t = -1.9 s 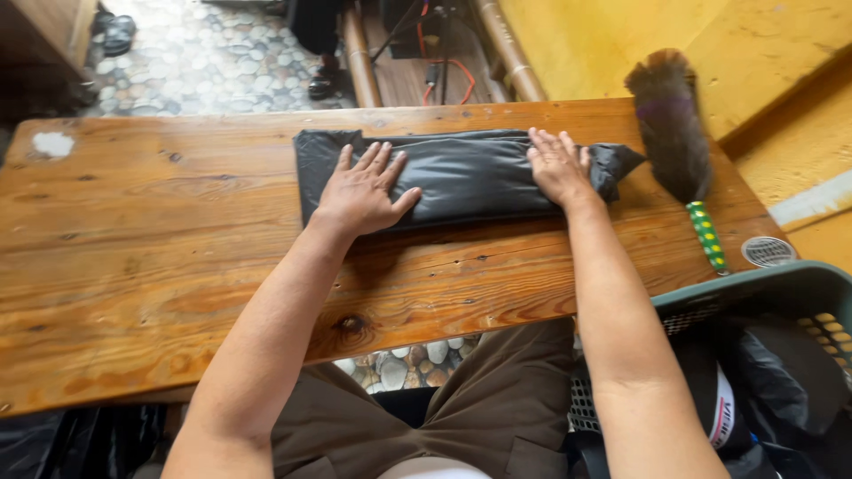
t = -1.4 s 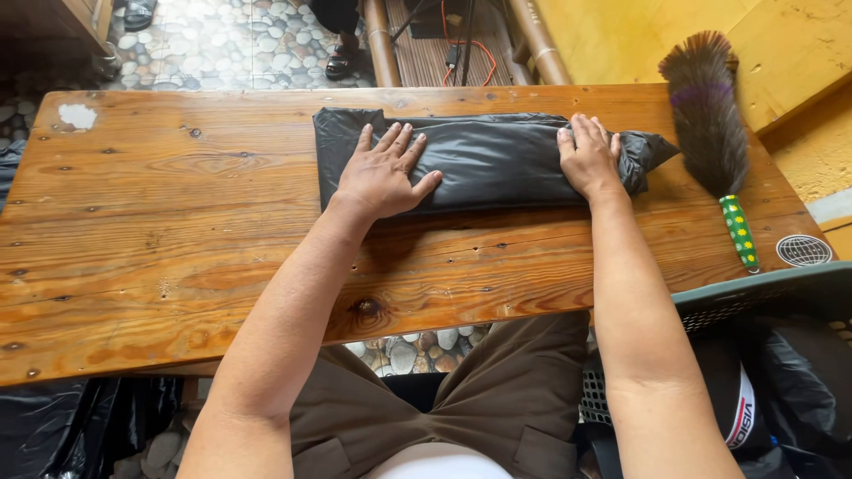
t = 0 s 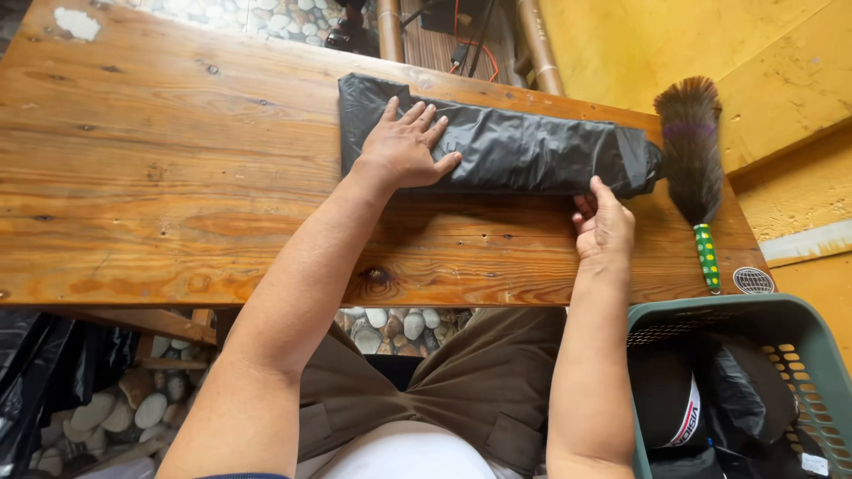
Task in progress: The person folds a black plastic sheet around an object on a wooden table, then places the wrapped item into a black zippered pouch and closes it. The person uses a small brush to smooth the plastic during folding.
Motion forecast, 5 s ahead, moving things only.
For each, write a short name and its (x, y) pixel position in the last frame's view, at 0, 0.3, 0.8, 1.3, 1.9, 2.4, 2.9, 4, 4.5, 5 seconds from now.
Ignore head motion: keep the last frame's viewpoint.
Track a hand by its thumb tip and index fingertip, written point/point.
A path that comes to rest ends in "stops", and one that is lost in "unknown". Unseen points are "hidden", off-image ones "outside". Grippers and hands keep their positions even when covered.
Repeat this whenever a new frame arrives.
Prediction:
folded black plastic sheet: (495, 148) (497, 147) (504, 145) (465, 129) (447, 134) (445, 135) (439, 136) (443, 138) (440, 132) (439, 129)
left hand: (462, 156)/(445, 120) (463, 154)/(446, 119) (462, 153)/(445, 120) (463, 158)/(447, 120) (460, 167)/(437, 102) (412, 182)/(404, 116) (397, 164)/(399, 98) (432, 186)/(416, 130) (429, 174)/(413, 115) (432, 170)/(418, 113)
right hand: (589, 176)/(594, 188) (574, 159)/(580, 166) (556, 163)/(572, 170) (515, 178)/(537, 136) (480, 182)/(464, 128) (463, 176)/(457, 102) (450, 175)/(424, 115) (460, 146)/(452, 101) (448, 164)/(439, 130) (441, 164)/(431, 127)

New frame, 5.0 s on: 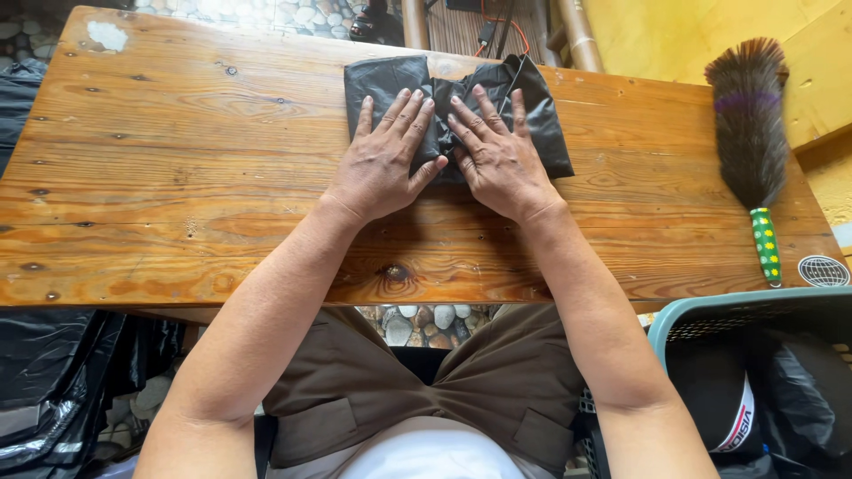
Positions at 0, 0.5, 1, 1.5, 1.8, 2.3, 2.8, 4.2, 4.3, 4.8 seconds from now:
folded black plastic sheet: (453, 117) (452, 116) (445, 113) (458, 109) (490, 105) (528, 104) (518, 102) (429, 101) (432, 97) (434, 105)
left hand: (446, 161)/(430, 101) (416, 170)/(412, 90) (398, 133)/(360, 71) (413, 145)/(394, 71) (456, 162)/(441, 131) (458, 155)/(453, 126) (459, 157)/(455, 124) (364, 107)/(337, 53) (369, 109)/(341, 54) (363, 108)/(323, 54)
right hand: (456, 153)/(445, 115) (460, 175)/(478, 86) (518, 146)/(566, 80) (540, 135)/(569, 102) (549, 129)/(576, 118) (538, 132)/(562, 120) (546, 137)/(572, 115) (475, 166)/(474, 89) (452, 163)/(442, 70) (419, 160)/(400, 114)

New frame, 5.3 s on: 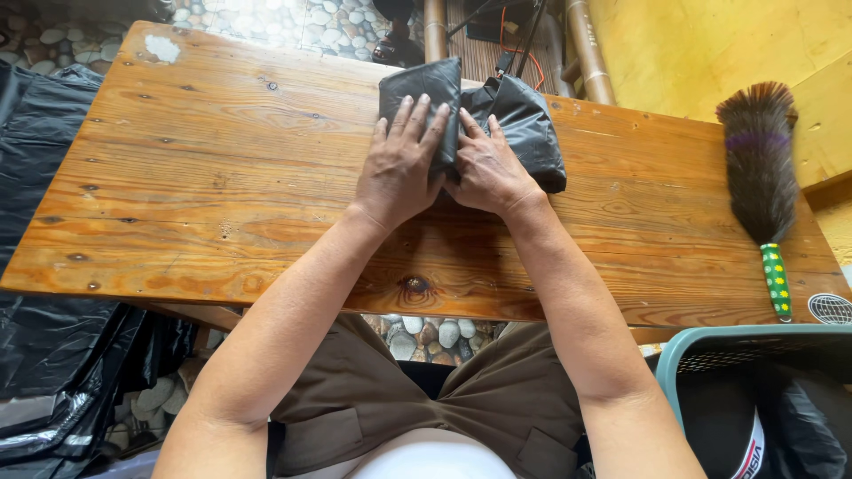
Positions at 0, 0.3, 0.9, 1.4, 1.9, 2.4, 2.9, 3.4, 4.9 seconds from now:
folded black plastic sheet: (466, 130) (470, 130) (471, 133) (475, 135) (484, 127) (467, 105) (438, 114) (439, 115) (471, 111)
left hand: (440, 178)/(448, 106) (452, 177)/(446, 114) (475, 165)/(450, 135) (484, 156)/(472, 99) (484, 151)/(463, 114) (464, 154)/(452, 117) (418, 71)/(436, 94) (430, 88)/(421, 90) (473, 102)/(448, 97)
right hand: (442, 179)/(437, 154) (450, 187)/(452, 105) (533, 126)/(575, 115) (525, 145)/(562, 138) (552, 130)/(561, 136) (463, 144)/(513, 102) (453, 177)/(436, 115) (431, 195)/(433, 125) (498, 129)/(568, 84)

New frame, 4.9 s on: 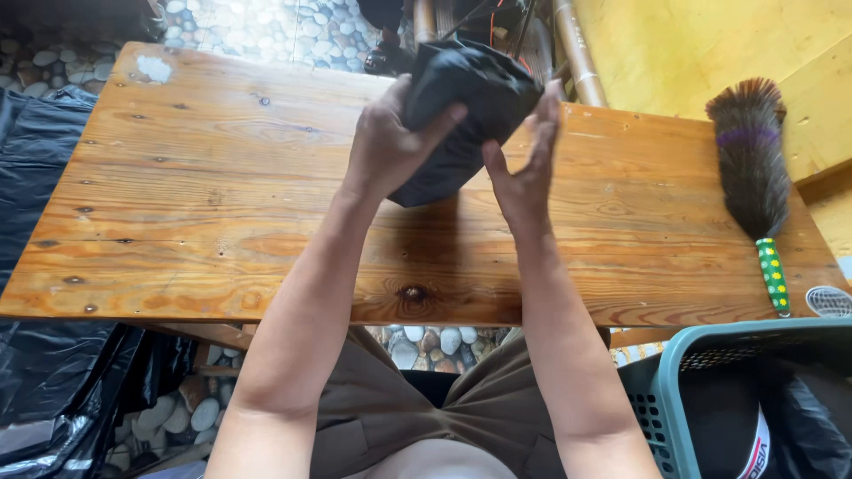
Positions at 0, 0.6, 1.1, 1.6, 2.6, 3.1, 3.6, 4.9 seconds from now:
folded black plastic sheet: (459, 120) (483, 176) (472, 168) (460, 175) (447, 182) (486, 149) (481, 155) (453, 187)
left hand: (461, 111)/(437, 106) (486, 215)/(480, 139) (454, 186)/(402, 87) (428, 129)/(415, 127) (430, 146)/(424, 159) (473, 181)/(447, 116) (459, 155)/(445, 146) (433, 118)/(413, 145)
right hand: (488, 137)/(555, 91) (512, 159)/(510, 151) (539, 145)/(528, 164) (531, 140)/(517, 163) (452, 147)/(460, 150) (567, 119)/(529, 141) (540, 100)/(526, 149) (459, 145)/(457, 140)

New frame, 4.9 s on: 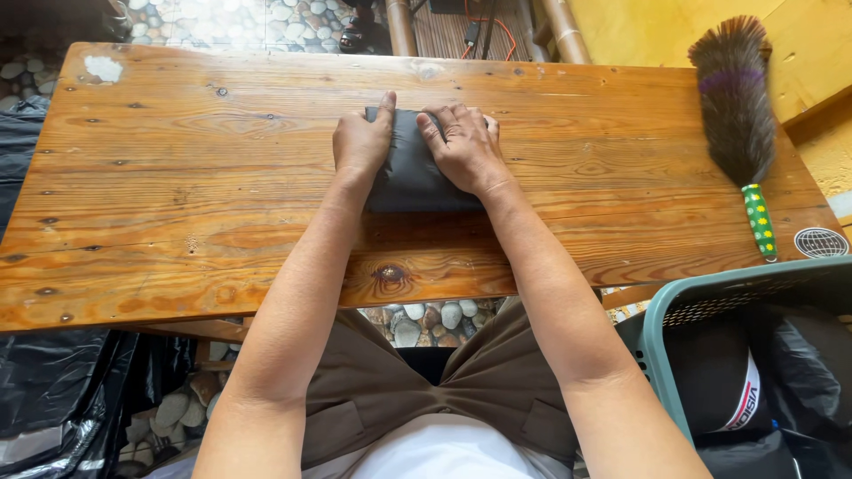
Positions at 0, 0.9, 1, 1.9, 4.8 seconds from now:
folded black plastic sheet: (423, 162) (428, 161) (427, 163) (443, 164) (416, 133)
left hand: (393, 92)/(379, 123) (387, 84)/(394, 121) (378, 82)/(392, 125) (438, 152)/(384, 111) outside
right hand: (420, 117)/(421, 113) (395, 84)/(419, 121) (394, 88)/(420, 120) (390, 101)/(420, 125) (366, 69)/(395, 97)

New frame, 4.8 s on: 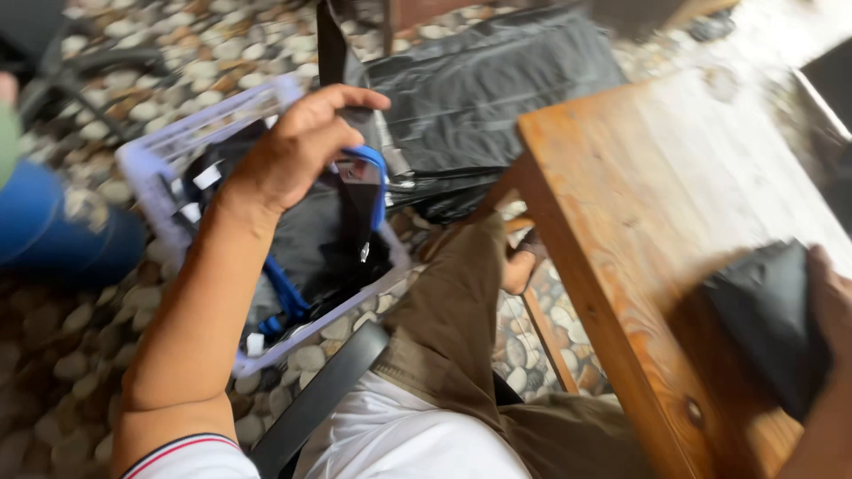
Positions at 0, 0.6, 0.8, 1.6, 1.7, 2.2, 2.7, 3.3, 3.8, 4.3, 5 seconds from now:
folded black plastic sheet: (772, 319) (817, 395) (818, 410) (818, 439) (810, 445) outside outside outside outside outside (806, 361)
black pouch with blue zipper: (349, 113) (678, 209) (692, 223) (684, 220) (691, 224) (759, 247) (837, 262) outside outside outside outside
left hand: (359, 135)/(387, 105) (796, 291)/(764, 247) (761, 322)/(776, 262) (748, 278)/(735, 259) (763, 277)/(748, 262) outside/(843, 279) outside outside outside outside outside
right hand: (819, 246)/(796, 282) outside outside outside outside outside outside outside outside outside outside

